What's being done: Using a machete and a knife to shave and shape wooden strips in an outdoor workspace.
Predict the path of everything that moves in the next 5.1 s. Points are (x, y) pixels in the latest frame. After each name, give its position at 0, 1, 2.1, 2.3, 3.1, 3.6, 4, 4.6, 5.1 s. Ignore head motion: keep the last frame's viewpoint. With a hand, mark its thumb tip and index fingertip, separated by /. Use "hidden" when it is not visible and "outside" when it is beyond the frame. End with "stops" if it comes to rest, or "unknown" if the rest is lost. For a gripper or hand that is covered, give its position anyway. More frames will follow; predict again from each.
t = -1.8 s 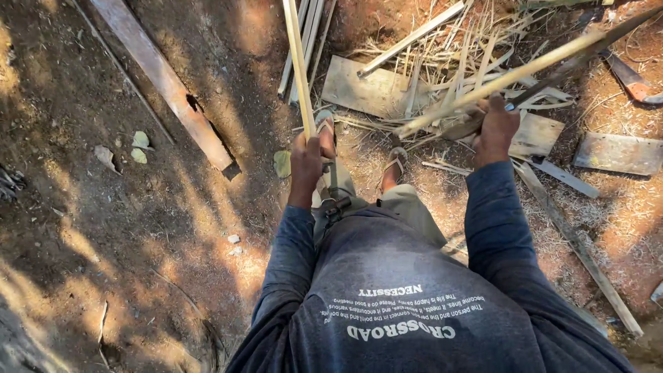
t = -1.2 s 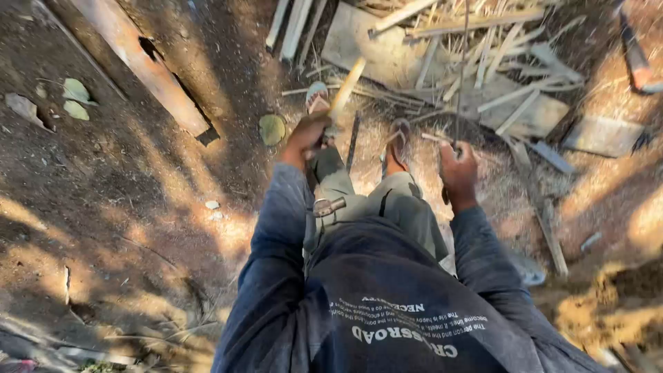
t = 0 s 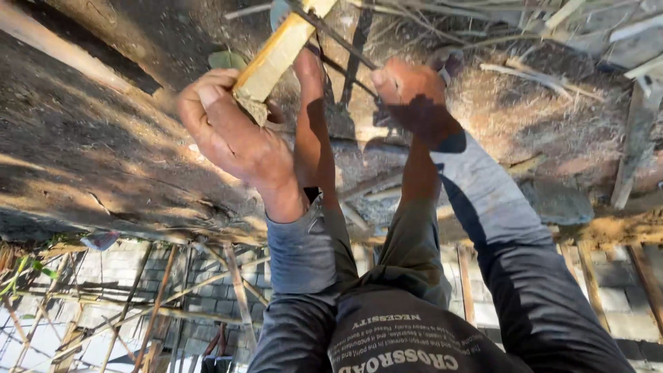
long machete with wooden handle: (334, 36) (298, 44) (363, 34) (409, 7) (424, 49) (441, 59) (439, 113) (407, 76) (394, 37)
narrow yellow bamboo strip: (285, 47) (279, 30) (295, 29) (290, 24) (307, 47) (304, 46) (332, 114) (343, 106) (253, 54)
left hand: (201, 83)/(227, 73) (199, 72)/(220, 65) (217, 85)/(238, 84) (211, 85)/(235, 83) (221, 93)/(237, 81) (215, 109)/(205, 80) unknown
right hand: (378, 66)/(393, 78) (378, 76)/(391, 84) (402, 50)/(411, 58) (413, 40)/(425, 58) (448, 81)/(459, 80) (436, 124)/(448, 123) (400, 188)/(427, 176) (365, 117)/(367, 109) (408, 100)/(411, 95)

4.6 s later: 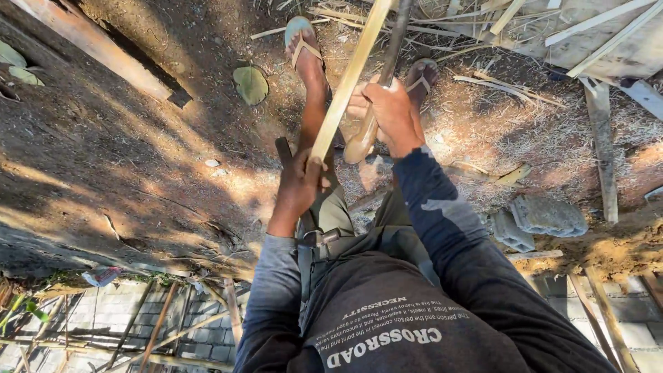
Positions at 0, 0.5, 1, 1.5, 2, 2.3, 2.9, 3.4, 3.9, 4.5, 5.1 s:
long machete with wooden handle: (394, 52) (385, 44) (359, 32) (374, 30) (380, 40) (385, 26) (372, 33) (381, 39) (394, 39) (375, 47) (374, 33)
narrow yellow bamboo strip: (350, 78) (291, 35) (270, 34) (282, 25) (283, 24) (297, 29) (292, 22) (303, 31) (305, 40) (258, 41) (258, 40)
left hand: (318, 160)/(325, 155) (263, 71)/(256, 52) (241, 57)/(239, 53) (251, 53)/(248, 48) (251, 54)/(247, 48) (269, 65)/(263, 55) (275, 54)/(267, 45) (280, 69)/(274, 62) (271, 73)/(266, 67) (235, 62)/(232, 53) (243, 67)/(238, 59)
right hand: (366, 84)/(368, 81) (398, 87)/(401, 87) (367, 59)/(377, 74) (387, 41)/(396, 54) (395, 75)/(405, 85) (412, 61)/(420, 72) (394, 83)/(405, 86) (395, 84)/(403, 92) (417, 90)/(425, 103) (396, 85)/(404, 94) (391, 59)/(393, 83)

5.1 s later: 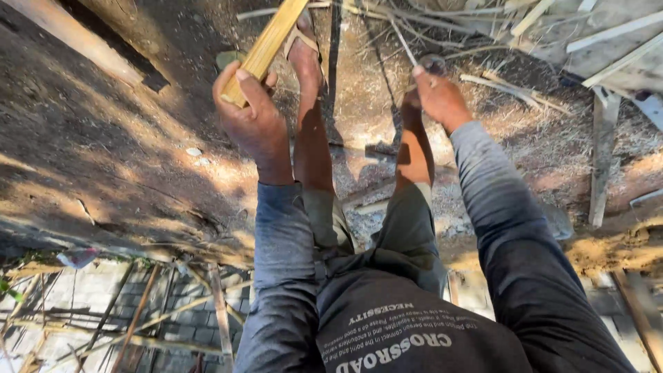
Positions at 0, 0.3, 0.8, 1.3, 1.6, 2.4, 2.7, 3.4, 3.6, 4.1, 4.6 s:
long machete with wooden handle: (400, 36) (405, 40) (459, 85) outside outside outside outside outside outside outside outside
narrow yellow bamboo strip: (267, 47) (274, 43) (322, 114) (501, 326) outside outside outside outside outside outside outside
left hand: (246, 81)/(239, 69) (249, 80)/(242, 68) (285, 212)/(295, 182) (344, 327)/(351, 295) outside outside outside outside outside outside outside
right hand: (418, 70)/(414, 96) (419, 87)/(425, 98) (421, 156)/(418, 159) outside/(493, 362) outside outside outside outside outside outside outside

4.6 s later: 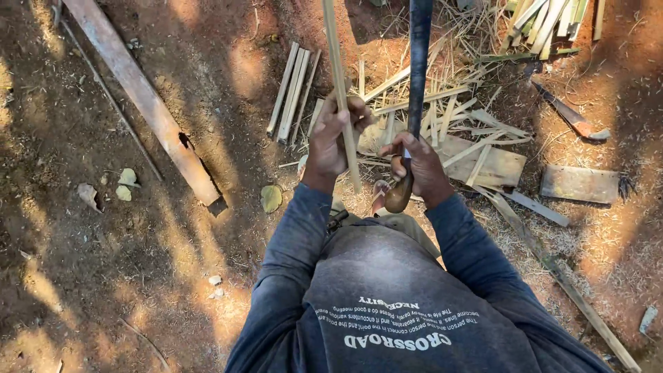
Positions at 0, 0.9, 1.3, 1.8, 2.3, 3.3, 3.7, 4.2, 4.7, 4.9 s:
long machete with wooden handle: (417, 67) (540, 61) (500, 63) (485, 22) (353, 88) (333, 123) (443, 38) (491, 138) (432, 255) (433, 247)
narrow yellow bamboo strip: (340, 88) (465, 104) (392, 84) (399, 94) (392, 78) (381, 89) (391, 112) (319, 162) (415, 94) hidden
left hand: (344, 111)/(349, 82) (371, 168)/(367, 138) (379, 139)/(378, 144) (369, 159)/(366, 154) (377, 133)/(370, 129) (363, 153)/(356, 130) (360, 176)/(358, 165) (299, 209)/(297, 216) (405, 116)/(409, 135) (451, 156)/(445, 154)
right hand: (408, 136)/(399, 142) (533, 66)/(506, 90) (498, 94)/(498, 98) (501, 70)/(530, 87) (444, 133)/(479, 132) (421, 153)/(451, 145) (484, 81)/(511, 100) (481, 157)/(487, 163) (426, 284)/(434, 298) (426, 277)/(433, 290)

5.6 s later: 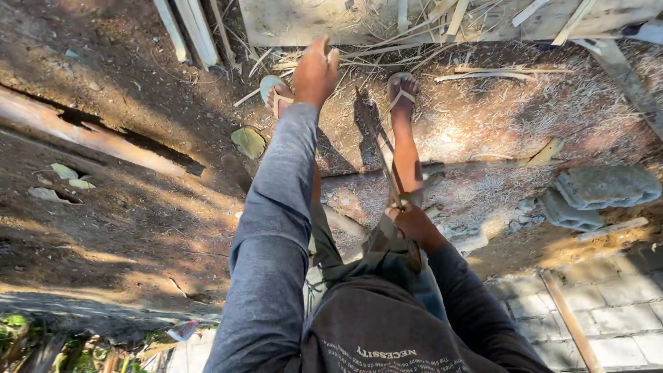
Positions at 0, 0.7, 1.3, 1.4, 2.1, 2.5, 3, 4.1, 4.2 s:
long machete with wooden handle: (381, 155) (361, 156) (371, 131) (378, 134) (351, 64) (247, 48) (258, 47) (277, 76) (252, 85)
thick split bamboo strip: hidden hidden outside outside (208, 55) (200, 67) (197, 65) (201, 80) (196, 81)
left hand: (335, 52)/(327, 39) outside outside outside (144, 75)/(153, 55) (133, 98)/(154, 83) (176, 78)/(134, 84) (128, 109)/(143, 90) (129, 100)/(144, 87)
right hand: (389, 209)/(393, 215) (373, 211)/(373, 214) (379, 201)/(379, 202) (383, 201)/(383, 204) (362, 142)/(366, 129) (276, 80)/(290, 83) (272, 80)/(291, 87) (322, 112)/(328, 115) (329, 124)/(334, 127)

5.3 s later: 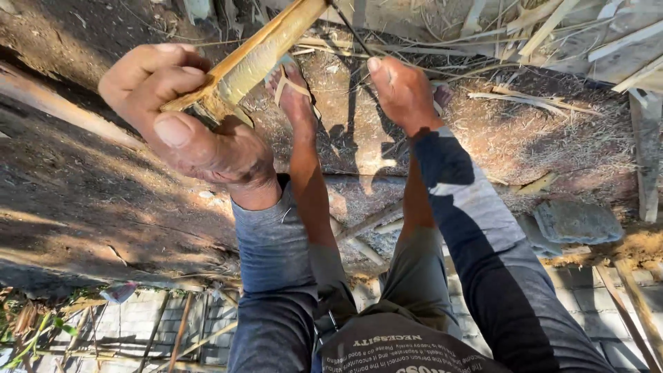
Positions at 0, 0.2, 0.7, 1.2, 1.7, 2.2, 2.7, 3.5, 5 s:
long machete with wooden handle: (350, 29) (344, 49) (311, 59) (377, 49) (402, 26) (444, 42) (624, 148) outside outside
thick split bamboo strip: (259, 54) (250, 58) (254, 68) (269, 83) (302, 112) (353, 143) outside outside outside
left hand: (152, 125)/(182, 70) (156, 133)/(186, 83) (162, 154)/(191, 100) (208, 190)/(231, 138) (229, 212)/(220, 122) (330, 219)/(337, 220) outside outside outside
right hand: (374, 57)/(385, 77) (365, 89)/(374, 100) (366, 108)/(381, 116) (394, 91)/(403, 93) (416, 52)/(433, 62) (466, 106)/(480, 124) (641, 241)/(642, 240) outside outside

